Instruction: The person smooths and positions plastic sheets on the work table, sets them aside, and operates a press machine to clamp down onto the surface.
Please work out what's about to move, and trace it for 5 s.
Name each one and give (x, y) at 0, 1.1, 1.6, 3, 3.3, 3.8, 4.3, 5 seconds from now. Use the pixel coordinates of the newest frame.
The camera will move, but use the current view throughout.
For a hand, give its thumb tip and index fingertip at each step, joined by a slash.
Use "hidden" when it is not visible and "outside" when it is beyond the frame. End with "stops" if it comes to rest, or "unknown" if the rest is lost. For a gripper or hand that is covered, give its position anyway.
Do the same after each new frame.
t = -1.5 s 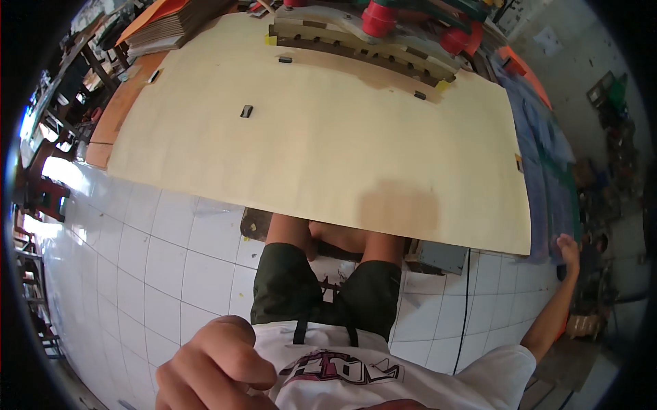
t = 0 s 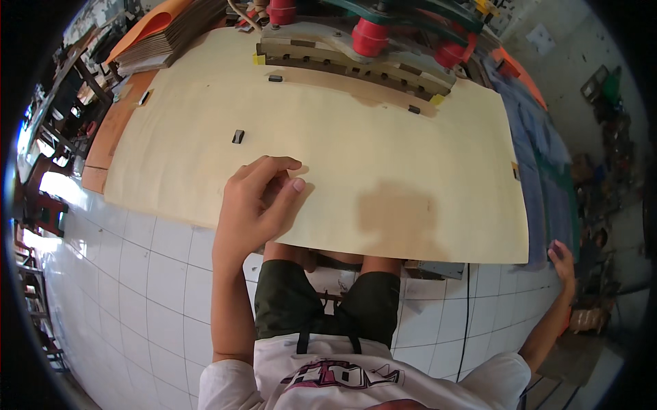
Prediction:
wide clear plastic sheet: hidden (534, 217) (366, 271) (340, 239) (332, 232) (316, 220) (335, 215) (339, 179)
left hand: (297, 183)/(293, 169) (283, 224)/(281, 208) (346, 312)/(345, 279) (330, 265)/(324, 227) (383, 256)/(386, 214) (379, 279)/(389, 237) (409, 303)/(409, 226) (258, 92)/(238, 102)
right hand: (551, 251)/(555, 242) (533, 244)/(533, 238) (373, 290)/(371, 287) (369, 310)/(368, 308) (364, 314)/(357, 306) (425, 265)/(405, 270) (383, 296)/(380, 291) (470, 194)/(465, 203)

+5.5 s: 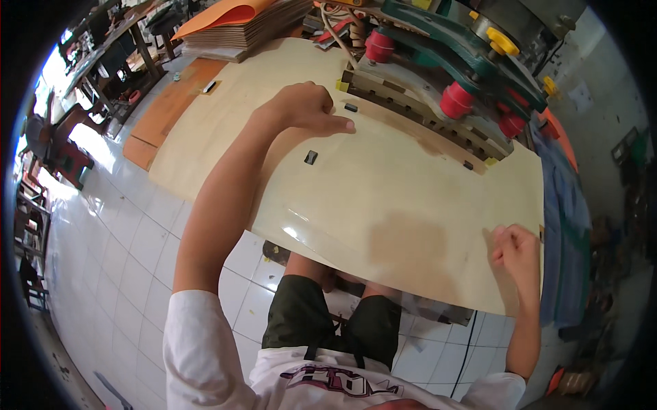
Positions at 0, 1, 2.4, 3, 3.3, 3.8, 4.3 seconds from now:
wide clear plastic sheet: (388, 213) (373, 207) (376, 209) (374, 211) (376, 207) (373, 211) (382, 208)
left hand: (346, 127)/(313, 125) (342, 142)/(308, 129) (333, 130)/(301, 119) (331, 129)/(299, 119) stops
right hand: (496, 231)/(493, 242) (425, 242)/(436, 192) (440, 226)/(448, 189) stops

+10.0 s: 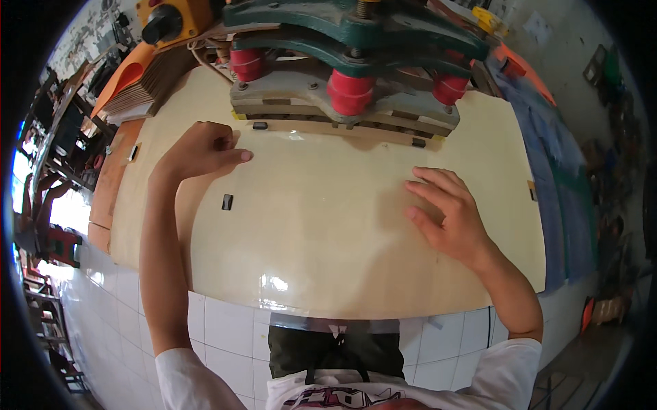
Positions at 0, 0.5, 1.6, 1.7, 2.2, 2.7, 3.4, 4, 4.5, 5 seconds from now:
wide clear plastic sheet: (323, 225) (323, 227) (319, 229) (321, 229) (324, 225) (329, 224) (344, 227) (336, 220) stops
left hand: (247, 156)/(215, 156) (248, 155)/(215, 155) (251, 157)/(220, 156) (251, 157)/(220, 155) (234, 162)/(216, 159) outside (325, 343)/(320, 336) (207, 115)/(205, 113) (215, 118)/(211, 117) (214, 119)/(210, 118)
right hand: (414, 213)/(413, 188) (414, 214)/(413, 189) (416, 212)/(414, 187) (416, 212)/(415, 187) (416, 209)/(415, 184) (417, 202)/(414, 179) (418, 201)/(415, 180) (549, 178)/(556, 171) (565, 233)/(570, 227) (559, 288)/(564, 272)

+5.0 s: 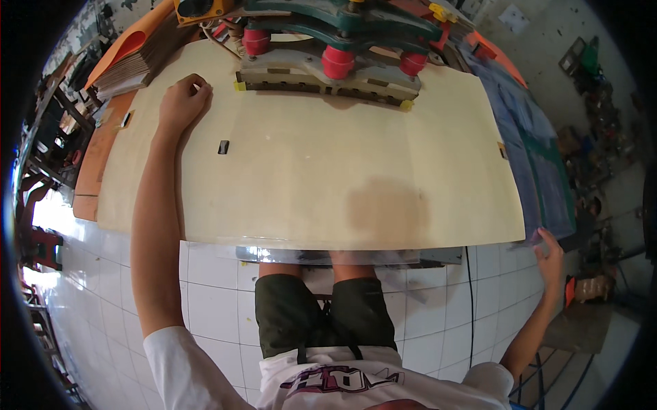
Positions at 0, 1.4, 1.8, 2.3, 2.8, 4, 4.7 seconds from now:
long clear plastic sheet: hidden (529, 195) (538, 177) (568, 102) (623, 107) (462, 52) (533, 61)
left hand: (207, 87)/(202, 88) outside outside (487, 291)/(479, 285) (495, 255)/(492, 248) (388, 225)/(386, 220) (393, 223)/(389, 220)
right hand: (539, 245)/(541, 230) (540, 231)/(540, 227) (549, 212)/(549, 210) (595, 69)/(592, 62) unknown

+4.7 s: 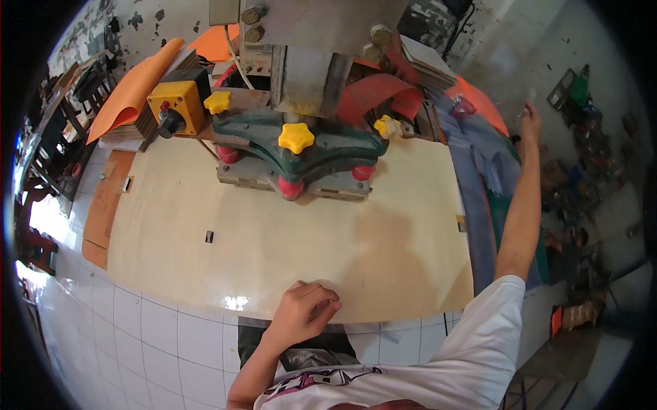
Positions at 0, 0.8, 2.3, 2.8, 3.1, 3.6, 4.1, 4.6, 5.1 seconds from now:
long clear plastic sheet: (511, 118) (360, 282) (292, 326) (293, 327) (277, 332) (270, 349) (283, 369) (298, 355) (307, 323)
left hand: (338, 304)/(334, 302) (337, 340)/(320, 289) (229, 350)/(237, 344) (263, 350)/(228, 322) (289, 351)/(246, 323) (249, 335)/(215, 315) (174, 331)/(166, 317) (145, 336)/(141, 315) (130, 286)/(139, 282)
right hand: (524, 107)/(525, 99) (352, 332)/(343, 322) (374, 334)/(372, 298) (357, 362)/(363, 311) (325, 405)/(305, 347) outside/(300, 404) (439, 404)/(442, 375) (500, 357)/(517, 318) (514, 322)/(526, 303)

